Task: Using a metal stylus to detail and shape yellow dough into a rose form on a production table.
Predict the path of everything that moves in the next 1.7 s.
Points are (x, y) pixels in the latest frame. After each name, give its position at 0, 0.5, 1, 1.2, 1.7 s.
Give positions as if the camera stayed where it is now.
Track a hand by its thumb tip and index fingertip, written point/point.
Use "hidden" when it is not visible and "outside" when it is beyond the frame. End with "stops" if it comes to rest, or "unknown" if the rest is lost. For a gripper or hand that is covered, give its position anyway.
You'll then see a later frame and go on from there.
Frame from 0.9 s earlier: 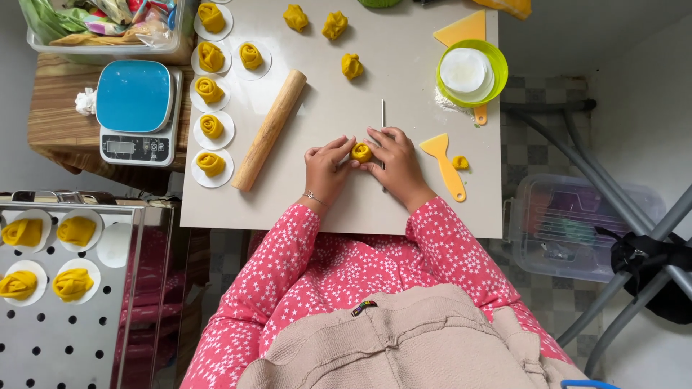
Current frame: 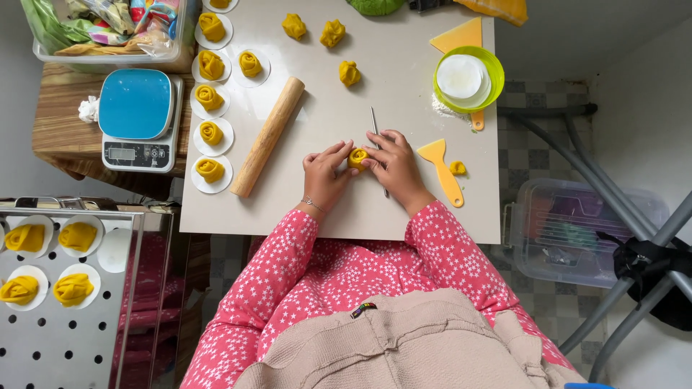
left hand: (358, 172)/(351, 141) (352, 166)/(349, 142) (352, 165)/(350, 140) (351, 165)/(350, 143) (344, 159)/(348, 137)

